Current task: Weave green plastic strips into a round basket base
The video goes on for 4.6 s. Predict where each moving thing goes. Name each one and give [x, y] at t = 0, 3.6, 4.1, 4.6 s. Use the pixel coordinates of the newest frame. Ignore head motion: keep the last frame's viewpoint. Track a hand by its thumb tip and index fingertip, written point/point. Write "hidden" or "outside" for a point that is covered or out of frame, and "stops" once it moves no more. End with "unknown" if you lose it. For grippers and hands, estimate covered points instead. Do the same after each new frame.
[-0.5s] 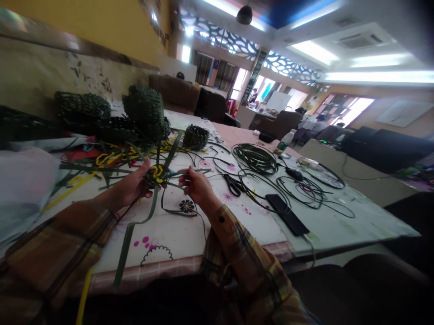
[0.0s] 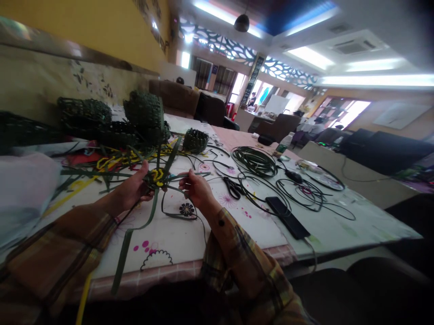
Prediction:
green and yellow woven basket base: [157, 179] [147, 171] stops
right hand: [188, 168]/[180, 175] [162, 189]/[164, 197] [164, 188]/[167, 196] [164, 188]/[171, 195]

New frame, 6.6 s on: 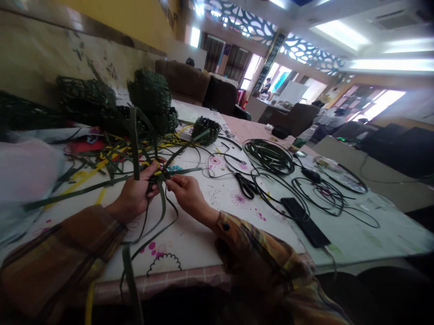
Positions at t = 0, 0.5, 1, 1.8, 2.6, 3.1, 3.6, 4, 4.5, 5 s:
left hand: [164, 158]/[161, 164] [170, 160]/[160, 167] [175, 174]/[162, 166] [162, 161]/[155, 157] [163, 160]/[155, 160] unknown
right hand: [164, 181]/[171, 192] [167, 181]/[174, 189] [167, 182]/[176, 191] [167, 177]/[167, 183] [162, 176]/[174, 183] [159, 181]/[172, 188] stops

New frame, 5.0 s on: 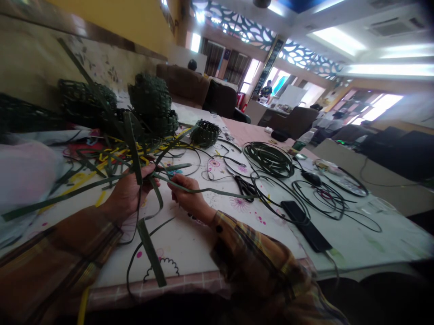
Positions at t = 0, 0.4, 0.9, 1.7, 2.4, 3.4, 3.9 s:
green and yellow woven basket base: [151, 173] [150, 173] [154, 174] [153, 172] [155, 174] [147, 164] [141, 161]
left hand: [160, 165]/[150, 160] [158, 164]/[152, 159] [161, 163]/[155, 161] [156, 160]/[151, 160] [162, 165]/[154, 161] [160, 161]/[157, 150] [152, 156]/[149, 147]
right hand: [166, 184]/[174, 192] [167, 184]/[174, 192] [159, 185]/[171, 194] [158, 185]/[168, 192] [164, 187]/[172, 195] [162, 187]/[172, 190] [174, 188]/[177, 186]

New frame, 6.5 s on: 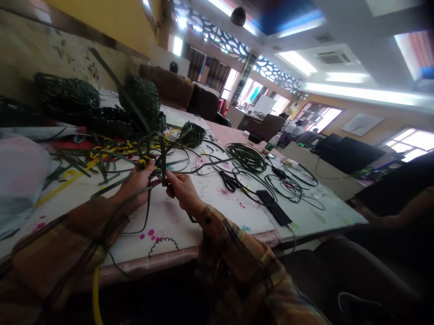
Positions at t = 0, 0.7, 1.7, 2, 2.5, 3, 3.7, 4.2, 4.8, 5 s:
green and yellow woven basket base: [155, 170] [160, 173] [170, 166] [174, 166] [174, 168] stops
right hand: [164, 170]/[162, 183] [164, 173]/[172, 185] [176, 168]/[181, 182] [178, 166]/[183, 180] [176, 171]/[184, 182] [177, 170]/[185, 179] [180, 166]/[188, 180] [178, 167]/[180, 177] [180, 167]/[182, 176] [177, 167]/[180, 179]

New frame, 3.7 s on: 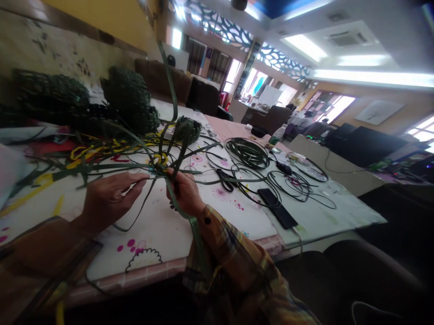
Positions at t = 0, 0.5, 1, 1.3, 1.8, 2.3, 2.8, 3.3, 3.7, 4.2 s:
green and yellow woven basket base: [161, 168] [161, 168] [164, 169] [161, 168] [150, 172] [143, 182] [144, 182] [135, 171] [154, 174] [146, 174]
left hand: [143, 179]/[148, 177] [146, 184]/[150, 188] [145, 195]/[149, 194] [137, 186]/[145, 186] [128, 174]/[130, 175] [123, 194]/[131, 191] [135, 198]/[145, 197] [139, 185]/[144, 182] [157, 192]/[166, 189] [130, 183]/[132, 177]
right hand: [164, 166]/[174, 182] [164, 167]/[166, 178] [166, 167]/[168, 177] [162, 167]/[165, 181] [152, 172]/[159, 186] [147, 185]/[158, 194] [150, 182]/[158, 190] [148, 175]/[143, 186] [160, 177]/[163, 191] [157, 175]/[158, 187]

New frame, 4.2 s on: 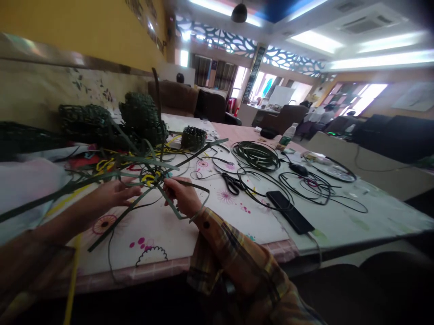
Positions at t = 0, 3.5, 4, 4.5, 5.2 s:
green and yellow woven basket base: [153, 179] [139, 185] [146, 189] [155, 187] [153, 194]

